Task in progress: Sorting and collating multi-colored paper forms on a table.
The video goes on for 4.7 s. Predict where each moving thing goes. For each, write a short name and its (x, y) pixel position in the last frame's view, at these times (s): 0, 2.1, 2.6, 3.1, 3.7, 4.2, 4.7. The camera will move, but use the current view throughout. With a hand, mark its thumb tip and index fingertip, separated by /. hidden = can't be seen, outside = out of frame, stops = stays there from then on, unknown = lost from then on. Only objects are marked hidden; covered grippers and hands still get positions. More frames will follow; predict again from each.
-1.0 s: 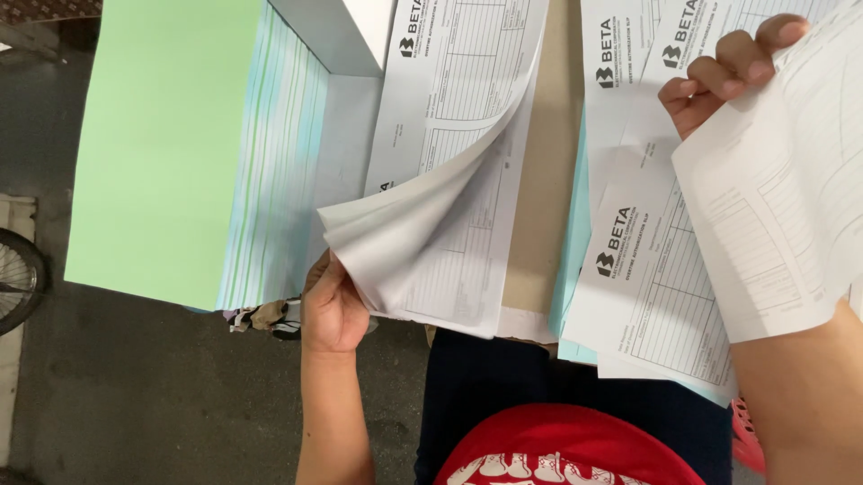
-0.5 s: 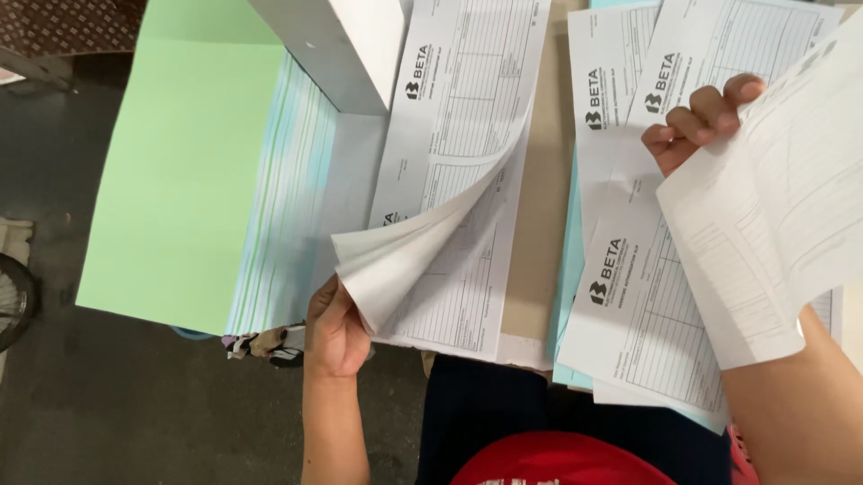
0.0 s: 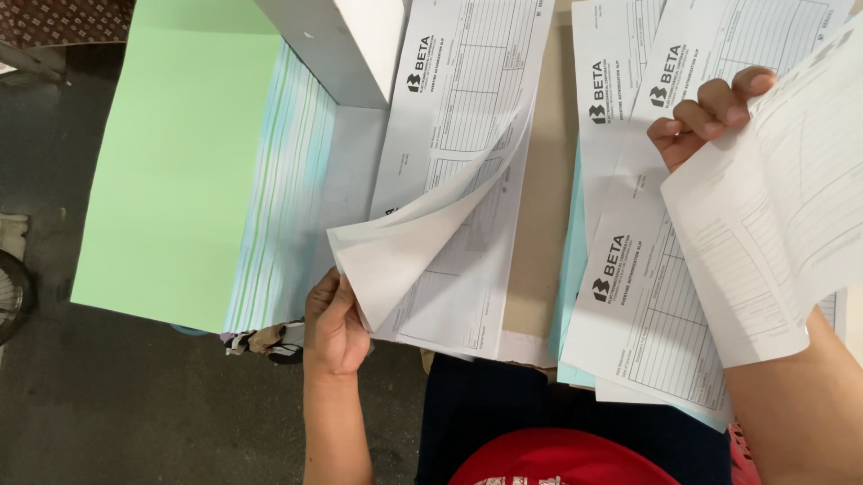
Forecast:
bundle of collated white and blue forms: (735, 202) outside outside outside (646, 179) (632, 170) (611, 164)
white BETA form: (452, 168) outside outside (521, 171) (416, 169) (412, 171) (420, 168)
right hand: (780, 109)/(763, 130) (581, 189)/(588, 154) unknown

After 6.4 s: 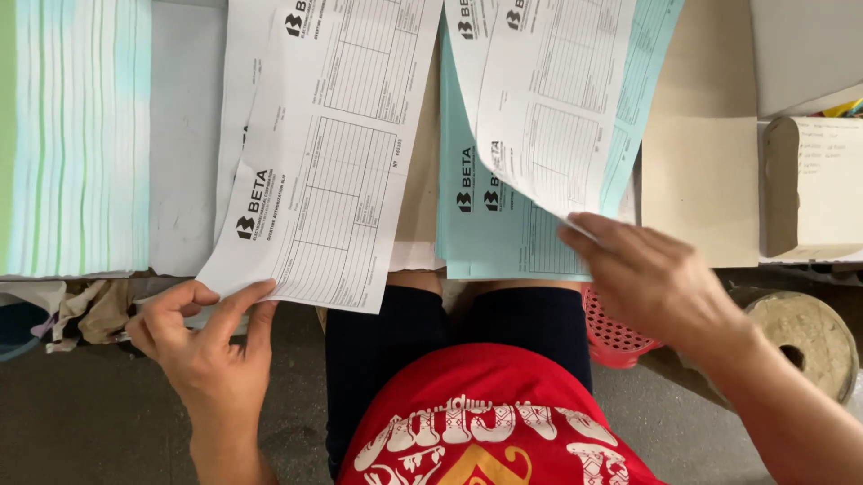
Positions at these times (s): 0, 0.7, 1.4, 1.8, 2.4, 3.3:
bundle of collated white and blue forms: (560, 94) (567, 103) (684, 100) (654, 90) (643, 99) (657, 97)
left hand: (282, 305)/(266, 293) (277, 321)/(281, 306) (268, 320)/(271, 305) (270, 327)/(273, 310) (265, 327)/(271, 312) (276, 324)/(270, 308)
right hand: (596, 255)/(567, 232) (587, 279)/(598, 261) (733, 172)/(724, 159) (713, 178)/(712, 162) (706, 189)/(700, 177) (711, 182)/(713, 167)

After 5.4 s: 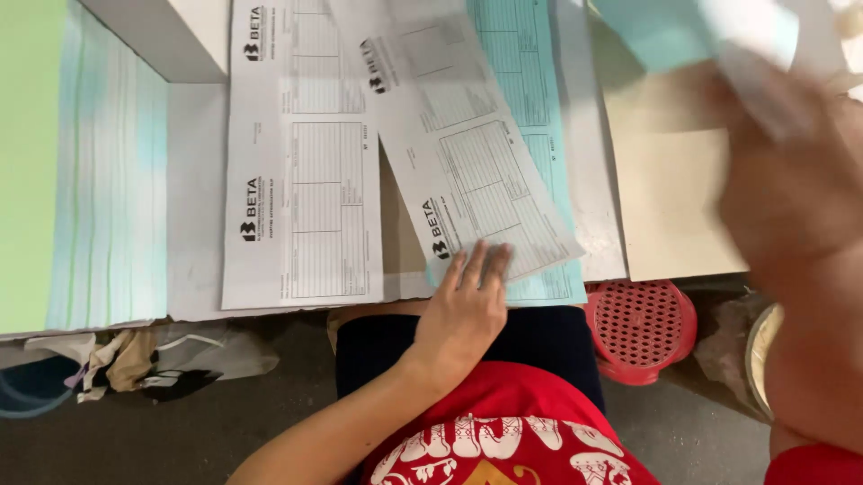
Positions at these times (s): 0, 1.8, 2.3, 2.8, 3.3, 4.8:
bundle of collated white and blue forms: (701, 34) (683, 39) (544, 109) (539, 118) (646, 55) (477, 130)
white BETA form: (303, 135) (411, 82) hidden hidden hidden hidden
white BETA form: hidden (335, 112) (335, 112) (335, 112) (332, 111) (471, 267)
left hand: (483, 293)/(495, 260) (475, 237)/(488, 193) (508, 267)/(509, 258) (522, 266)/(522, 227) (320, 314)/(321, 278) (520, 273)/(516, 259)
right hand: (754, 142)/(756, 86) (823, 70)/(848, 33) (564, 257)/(552, 241) (565, 242)/(566, 229) (772, 65)/(789, 10) (566, 250)/(554, 240)

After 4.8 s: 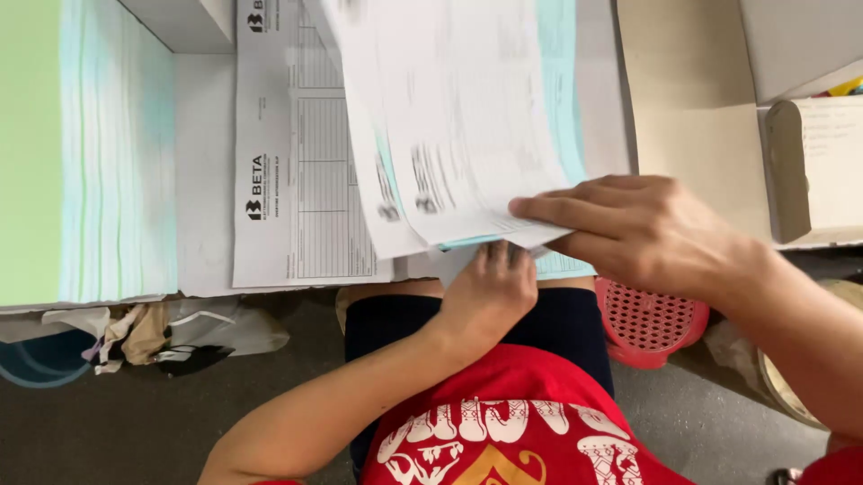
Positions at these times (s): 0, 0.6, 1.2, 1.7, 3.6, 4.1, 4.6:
bundle of collated white and blue forms: (465, 115) (485, 126) (548, 65) (568, 54) hidden (633, 52) (669, 17)
white BETA form: hidden hidden hidden hidden (304, 108) (322, 102) (420, 121)
left hand: (516, 263)/(511, 248) (521, 256)/(515, 245) (303, 284)/(300, 274) (296, 288)/(282, 285) (326, 299)/(320, 258) (311, 292)/(312, 283) (468, 269)/(494, 233)
right hand: (559, 234)/(546, 224) (555, 260)/(540, 223) (654, 123)/(673, 97) (673, 106)/(656, 90) unknown

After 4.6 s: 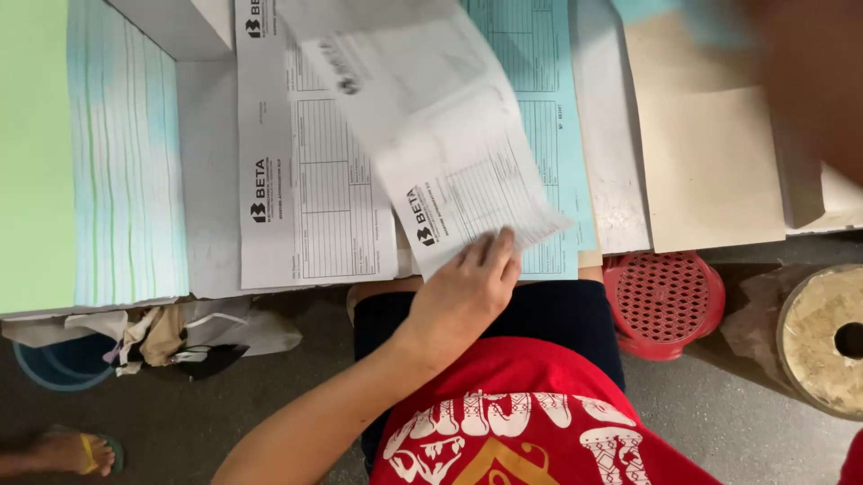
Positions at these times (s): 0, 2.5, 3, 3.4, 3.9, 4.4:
bundle of collated white and blue forms: (688, 16) hidden (498, 132) (559, 70) (617, 32) outside
white BETA form: hidden (347, 156) (347, 156) (313, 141) (325, 134) (415, 124)
left hand: (479, 270)/(506, 235) (512, 273)/(521, 248) (515, 268)/(518, 259) (423, 301)/(399, 238) (361, 286)/(357, 281) (487, 263)/(513, 216)

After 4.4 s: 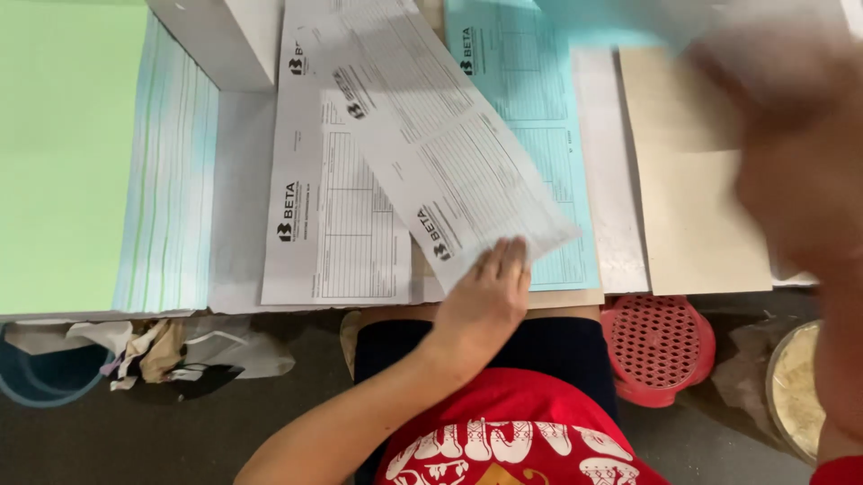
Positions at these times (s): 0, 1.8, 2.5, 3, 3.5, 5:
bundle of collated white and blue forms: (634, 20) (634, 26) (603, 42) (667, 21) (511, 99) (380, 79)
white BETA form: (330, 189) (356, 114) (352, 119) (345, 86) hidden hidden
left hand: (490, 279)/(517, 234) (361, 278)/(352, 264) (340, 266)/(335, 250) (327, 198)/(331, 164) (525, 255)/(525, 249) (200, 135)/(118, 102)
right hand: (732, 164)/(759, 140) (760, 21)/(743, 32) (733, 47)/(716, 34) (714, 68)/(714, 53) (586, 215)/(552, 209) unknown

